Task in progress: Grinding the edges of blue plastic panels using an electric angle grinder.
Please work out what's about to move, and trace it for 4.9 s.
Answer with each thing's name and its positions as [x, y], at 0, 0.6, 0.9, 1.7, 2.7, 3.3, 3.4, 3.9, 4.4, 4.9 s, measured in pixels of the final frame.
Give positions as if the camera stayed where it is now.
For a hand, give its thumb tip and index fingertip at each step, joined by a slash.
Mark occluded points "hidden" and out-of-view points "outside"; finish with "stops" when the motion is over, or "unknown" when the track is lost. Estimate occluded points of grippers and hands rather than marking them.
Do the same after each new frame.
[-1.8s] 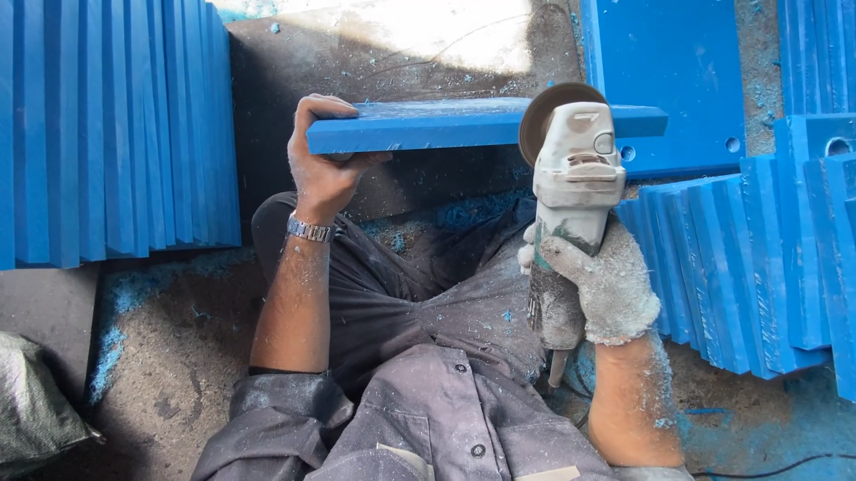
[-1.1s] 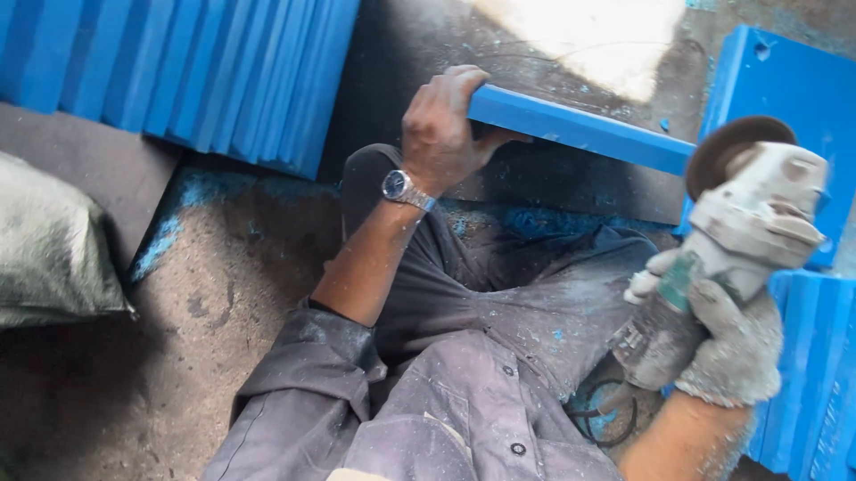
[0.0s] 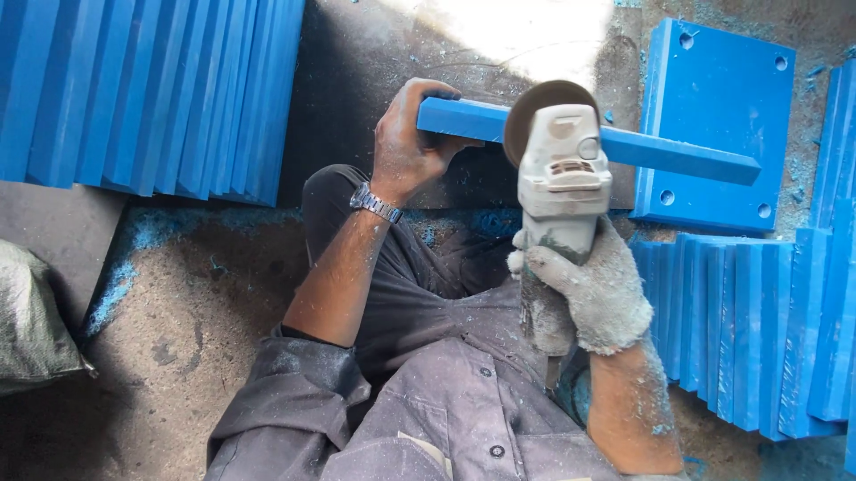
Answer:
angle grinder: [558, 220] [535, 219] [606, 235] [559, 221] [721, 296] [752, 306] [762, 334] [695, 359] [716, 369] [705, 326]
blue plastic panel with corner holes: [605, 146] [587, 143] [568, 128] [574, 140] [584, 153] [564, 150] [575, 147] [551, 119] [554, 132] [557, 145]
left hand: [478, 144]/[452, 97] [479, 143]/[448, 94] [482, 137]/[447, 88] [483, 145]/[450, 93] [477, 150]/[450, 103] [469, 147]/[446, 104] [473, 133]/[442, 96] [678, 133]/[721, 107] unknown
right hand: [536, 253]/[547, 214] [513, 250]/[526, 204] [580, 255]/[578, 222] [537, 253]/[540, 210] [719, 307]/[707, 264] [755, 310]/[720, 284] [772, 336]/[734, 312] [707, 362]/[677, 336] [723, 383]/[695, 346] [703, 339]/[700, 292]

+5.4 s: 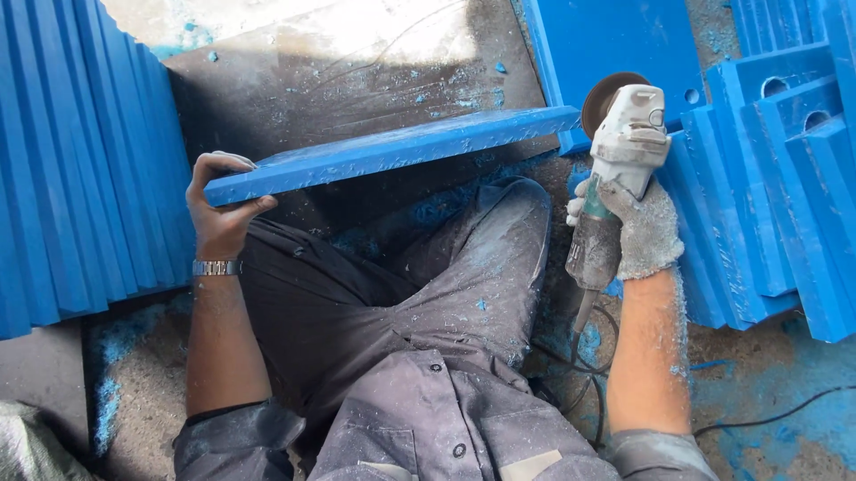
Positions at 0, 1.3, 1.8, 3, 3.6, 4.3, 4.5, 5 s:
angle grinder: [617, 180] [617, 179] [546, 198] [477, 207] [538, 206] [412, 220] [416, 218] [372, 219]
blue plastic panel with corner holes: [395, 150] [390, 144] [389, 145] [388, 149] [378, 154] [364, 149] [363, 147] [396, 141]
right hand: [598, 186]/[602, 160] [601, 182]/[599, 161] [525, 211]/[524, 191] [453, 225]/[463, 192] [509, 213]/[513, 188] [389, 232]/[396, 210] [399, 233]/[401, 206] [352, 237]/[357, 206]

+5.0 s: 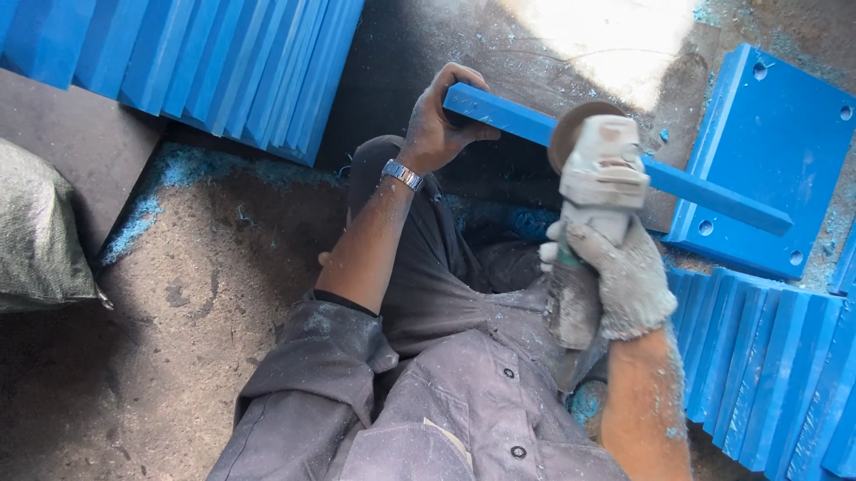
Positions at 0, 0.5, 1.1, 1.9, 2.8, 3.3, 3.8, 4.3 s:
angle grinder: [593, 223] [505, 189] [528, 207] [493, 192] [522, 225] [725, 320] [678, 297] [747, 383]
blue plastic panel with corner holes: [642, 170] [621, 164] [611, 161] [617, 162] [618, 167] [609, 170] [593, 169] [640, 161]
left hand: [499, 137]/[481, 90] [497, 130]/[476, 87] [501, 133]/[479, 91] [498, 130]/[478, 90] [497, 136]/[478, 91] [495, 145]/[478, 97] [491, 143]/[474, 95] [538, 120]/[539, 70]
right hand: [570, 227]/[574, 201] [484, 214]/[507, 180] [505, 225]/[519, 194] [473, 216]/[494, 185] [523, 221]/[512, 202] [747, 313]/[710, 292] [686, 298]/[661, 276] [774, 386]/[726, 358]

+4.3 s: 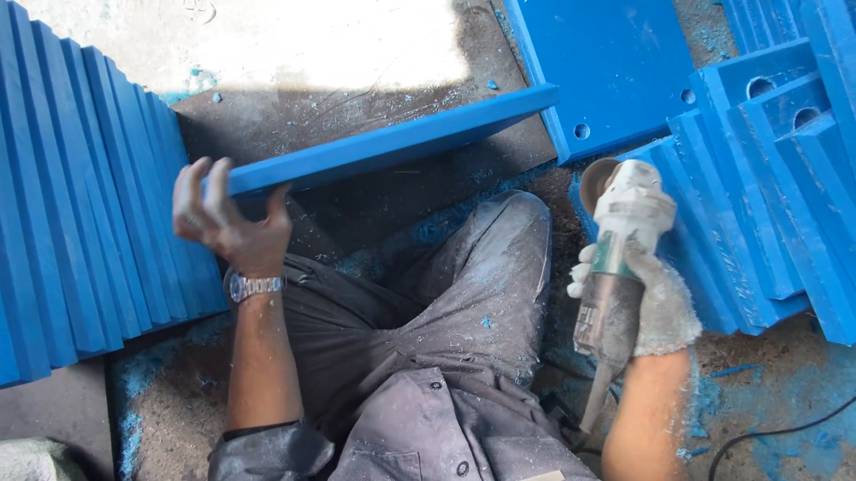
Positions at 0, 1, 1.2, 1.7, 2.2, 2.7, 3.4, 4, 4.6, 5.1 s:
angle grinder: [619, 251] [615, 268] [616, 260] [590, 231] [582, 173] [468, 207] [534, 191] [433, 225] [333, 256] [327, 266]
blue plastic panel with corner holes: [395, 144] [402, 54] outside [394, 113] [394, 133] [385, 138] [385, 134] [362, 141] [357, 143] [359, 148]
left hand: [293, 176]/[232, 158] outside outside [310, 166]/[270, 135] [316, 202]/[279, 168] [318, 204]/[279, 170] [315, 203]/[275, 171] [312, 195]/[269, 170] stops
right hand: [631, 243]/[598, 239] [621, 266]/[597, 245] [621, 260]/[599, 237] [589, 248]/[577, 204] [574, 183]/[573, 146] [448, 239]/[463, 201] [510, 205]/[518, 172] [409, 247]/[414, 215] [323, 294]/[333, 244] [321, 299]/[325, 252]

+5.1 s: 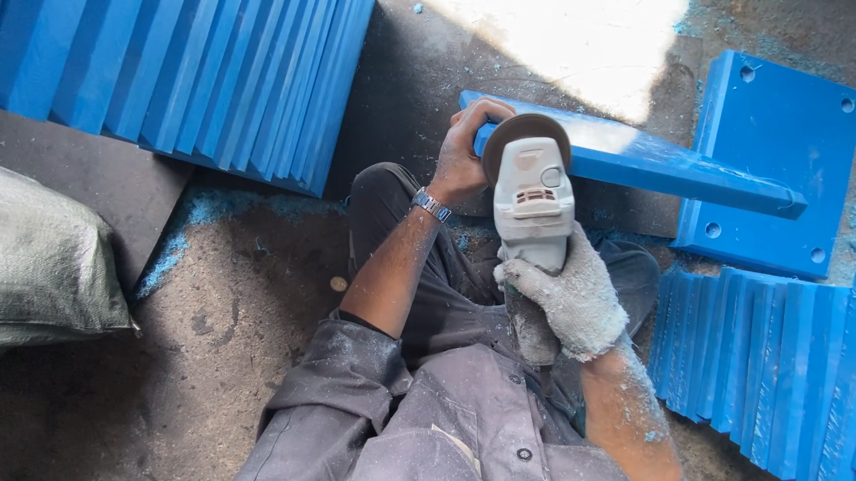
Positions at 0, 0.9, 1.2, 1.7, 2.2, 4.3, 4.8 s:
angle grinder: [532, 240] [533, 244] [582, 272] [620, 274] [807, 344] [653, 471] [687, 461]
right hand: [514, 267]/[531, 225] [524, 265]/[527, 225] [572, 289]/[569, 245] [583, 290]/[573, 256] [756, 345]/[727, 305] [610, 459]/outside [630, 437]/[672, 466]

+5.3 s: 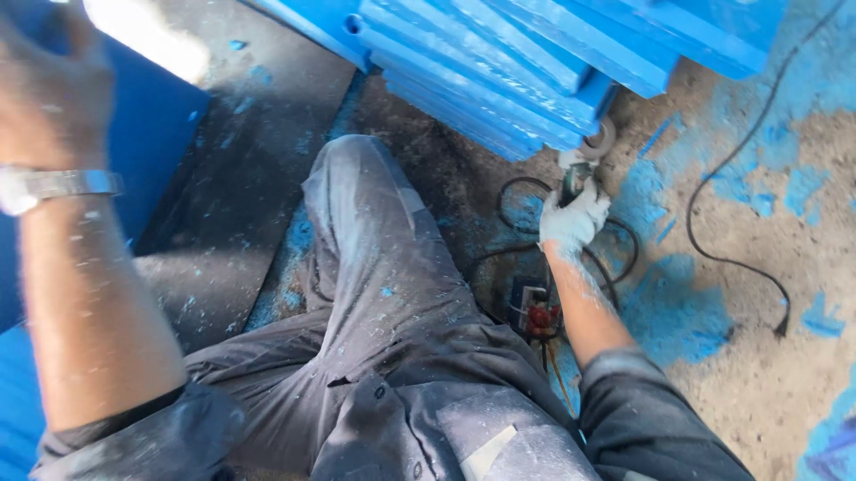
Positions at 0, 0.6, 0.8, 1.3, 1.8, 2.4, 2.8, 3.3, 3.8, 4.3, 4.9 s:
angle grinder: [578, 174] [493, 244] [493, 244] hidden hidden hidden hidden hidden hidden hidden hidden
blue plastic panel with corner holes: [114, 160] [193, 281] [191, 269] [235, 242] outside outside outside outside hidden hidden hidden
left hand: [77, 50]/[17, 34] [300, 236]/[269, 192] [257, 240]/[223, 222] [192, 301]/[212, 291] outside outside outside outside outside [159, 338]/[148, 338] [183, 372]/[180, 366]
right hand: [551, 197]/[590, 179] [330, 171]/[293, 183] [306, 202]/[292, 190] [330, 200]/[325, 173] outside outside outside outside [164, 233]/[170, 237] [285, 126]/[291, 88] [282, 106]/[281, 51]

